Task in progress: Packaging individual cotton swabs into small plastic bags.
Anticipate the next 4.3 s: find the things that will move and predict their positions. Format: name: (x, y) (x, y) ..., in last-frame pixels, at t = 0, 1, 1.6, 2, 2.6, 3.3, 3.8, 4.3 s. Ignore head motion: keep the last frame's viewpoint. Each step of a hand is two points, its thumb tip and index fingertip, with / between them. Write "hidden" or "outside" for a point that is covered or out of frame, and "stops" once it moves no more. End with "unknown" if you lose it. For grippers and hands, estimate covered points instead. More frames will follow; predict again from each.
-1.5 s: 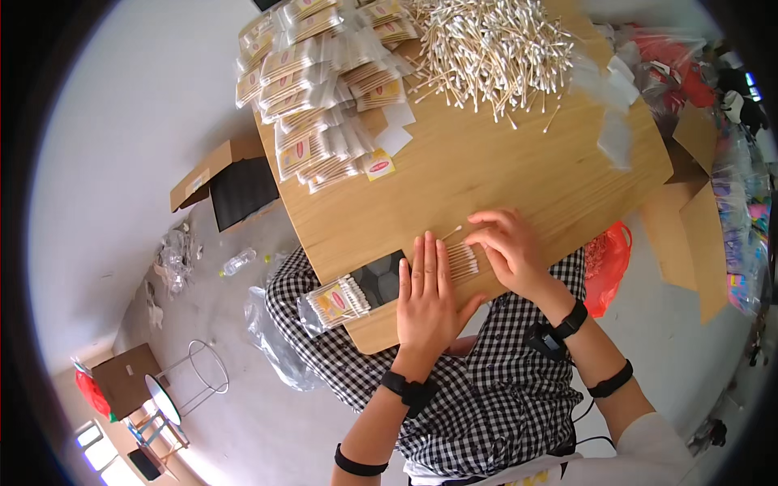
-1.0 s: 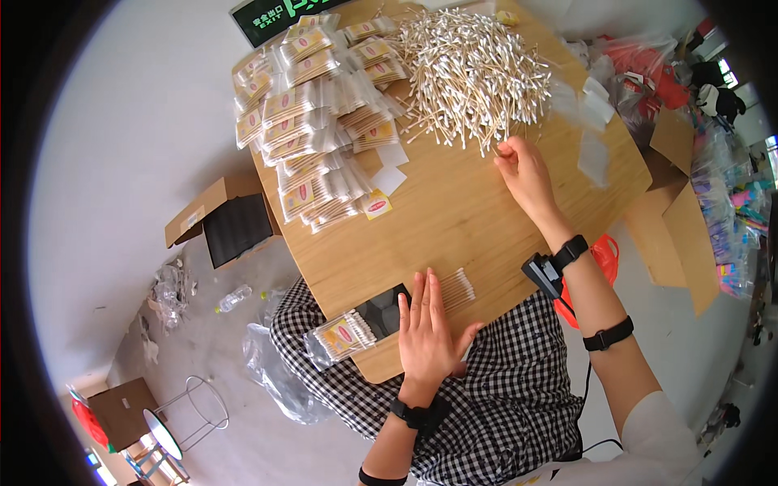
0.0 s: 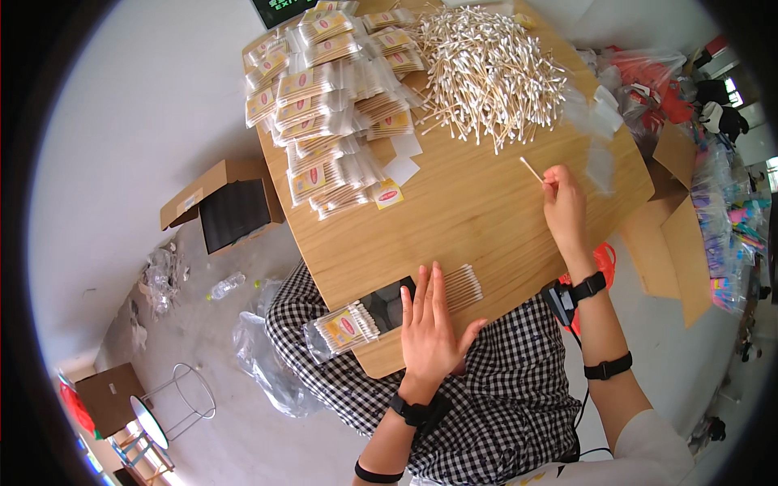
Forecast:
small clear plastic bag of swabs with yellow label: (340, 330) (340, 330) (340, 330) (340, 330) (367, 315) (365, 316) (361, 318) (357, 320)
small row of cotton swabs: (461, 287) (458, 295) (445, 300) (446, 299) (395, 298) hidden hidden hidden
left hand: (485, 320)/(435, 272) (432, 323)/(403, 271) (438, 333)/(456, 353) (406, 336)/(431, 348) (324, 292)/(334, 304) (322, 292)/(341, 299) (334, 294)/(338, 301) (373, 340)/(349, 300)
right hand: (543, 184)/(544, 178) (497, 269)/(472, 247) (444, 266)/(437, 230) (449, 267)/(431, 231) (395, 265)/(371, 231) (373, 278)/(353, 246) (320, 308)/(319, 262) (367, 303)/(360, 261)

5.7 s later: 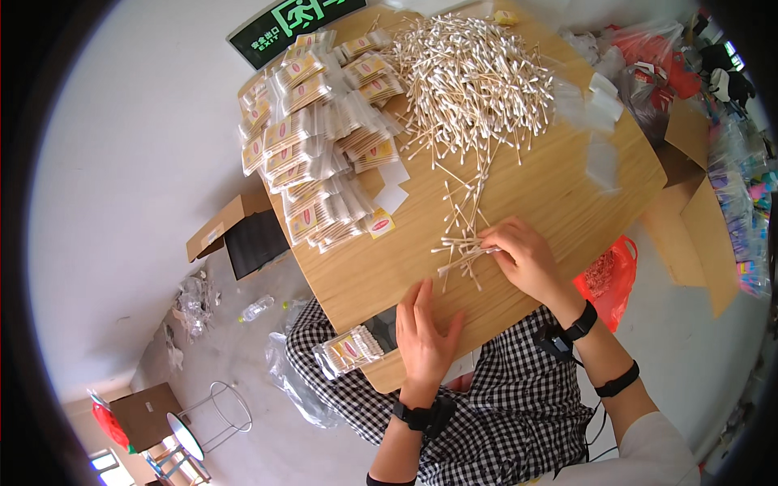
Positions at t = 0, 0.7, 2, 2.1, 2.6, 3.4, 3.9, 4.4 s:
bunch of cotton swabs: (466, 250) (448, 277) (449, 284) (454, 283) (460, 291) (469, 303) (463, 289) (457, 275)
left hand: (455, 314)/(425, 279) (440, 292)/(424, 251) (445, 303)/(435, 273) (451, 307)/(432, 271) unknown
right hand: (494, 246)/(491, 242) (478, 271)/(456, 258) (463, 275)/(449, 267) (476, 269)/(463, 256) (505, 226)/(499, 218) (497, 266)/(492, 254) stops

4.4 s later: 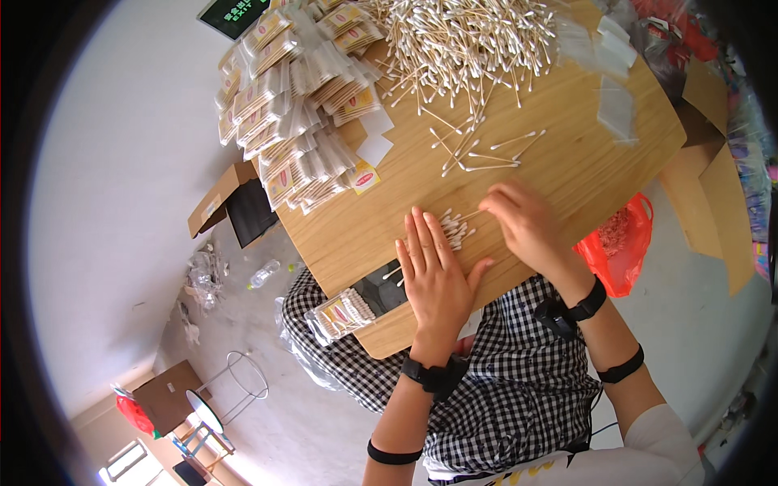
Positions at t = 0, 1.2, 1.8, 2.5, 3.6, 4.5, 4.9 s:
bunch of cotton swabs: (450, 232) (453, 235) (436, 227) (424, 234) (442, 227) stops
single cotton swab: (394, 271) (394, 271) (407, 275) (425, 293) hidden hidden hidden
left hand: (492, 258)/(426, 216) (500, 266)/(436, 220) (414, 278)/(397, 264) (411, 304)/(407, 304) (434, 251)/(429, 245) (438, 248)/(427, 243) (431, 241)/(424, 240)

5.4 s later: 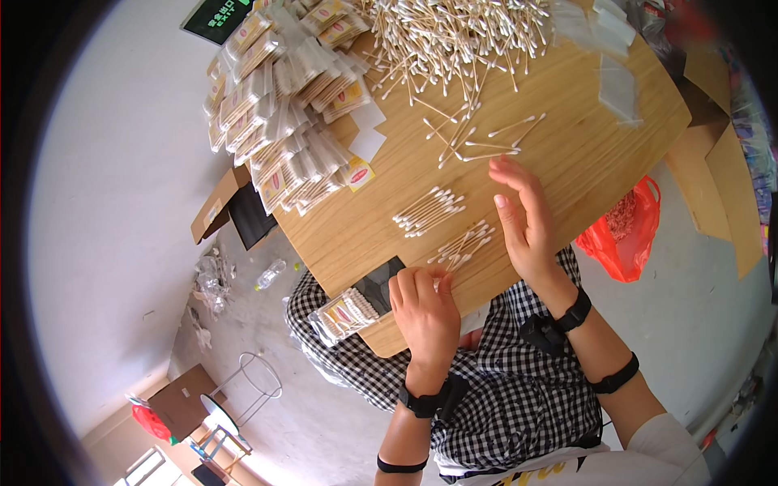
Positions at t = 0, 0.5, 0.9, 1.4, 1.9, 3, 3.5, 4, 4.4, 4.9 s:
bunch of cotton swabs: (444, 224) (444, 224) (444, 224) (444, 224) (444, 224) (444, 224) (444, 224) (455, 217) (451, 231) (418, 241)
left hand: (443, 276)/(437, 277) (415, 277)/(410, 283) (428, 293)/(422, 295) (456, 254)/(445, 255) (437, 247)/(430, 248) (567, 379)/(587, 338) (402, 283)/(404, 249) (479, 235)/(431, 193) (507, 257)/(434, 213) (393, 308)/(356, 279)
right hand: (492, 204)/(490, 180) (458, 245)/(460, 241) (464, 221)/(470, 220) (482, 214)/(485, 213) (472, 215)/(469, 214) (524, 139)/(520, 130) (472, 250)/(469, 194) (501, 218)/(514, 166) (507, 218)/(512, 179) (462, 266)/(462, 202)

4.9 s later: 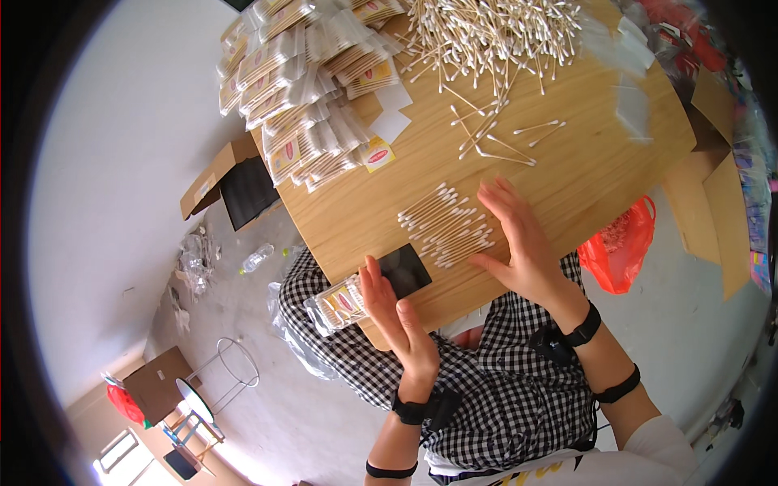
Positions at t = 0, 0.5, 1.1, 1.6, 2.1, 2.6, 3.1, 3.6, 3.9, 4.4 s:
bunch of cotton swabs: (445, 225) (445, 225) (445, 225) (448, 225) (438, 225) (455, 225) (462, 228) (448, 238) stops
left hand: (400, 299)/(360, 266) (390, 269)/(361, 225) (380, 256)/(358, 198) (517, 290)/(470, 239) (526, 294)/(472, 247) (522, 290)/(465, 241) (494, 260)/(440, 211) (431, 259)/(386, 208) unknown
right hand: (471, 261)/(480, 195) (501, 207)/(484, 164) (508, 188)/(473, 155) (480, 204)/(476, 184) (460, 232)/(453, 223) (540, 207)/(531, 196) (649, 220)/(652, 206) (502, 209)/(494, 176) (475, 205)/(454, 172) (501, 240)/(474, 190)

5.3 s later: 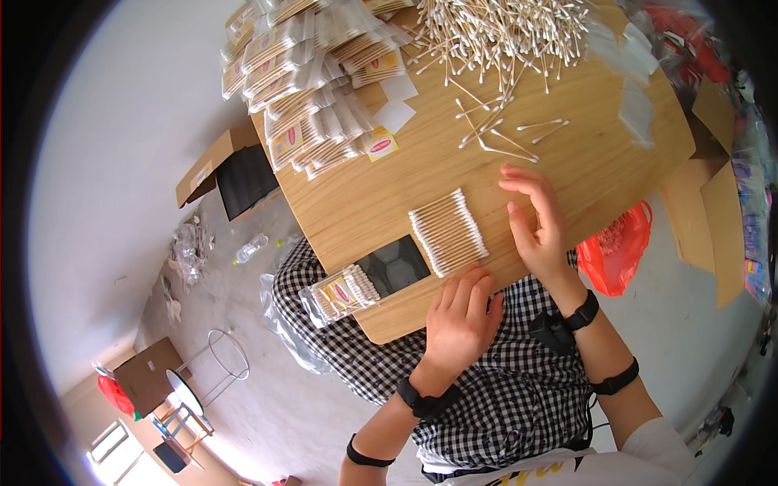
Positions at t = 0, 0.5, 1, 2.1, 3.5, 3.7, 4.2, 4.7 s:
bunch of cotton swabs: (447, 232) (459, 221) stops
left hand: (493, 295)/(491, 280) (496, 254)/(432, 197) (499, 252)/(428, 196) unknown
right hand: (514, 205)/(504, 186) (514, 209)/(500, 198) (500, 231)/(497, 245) (501, 228)/(493, 239) (500, 224)/(486, 227) (500, 223)/(483, 222) (499, 222)/(483, 221) (493, 221)/(475, 214)

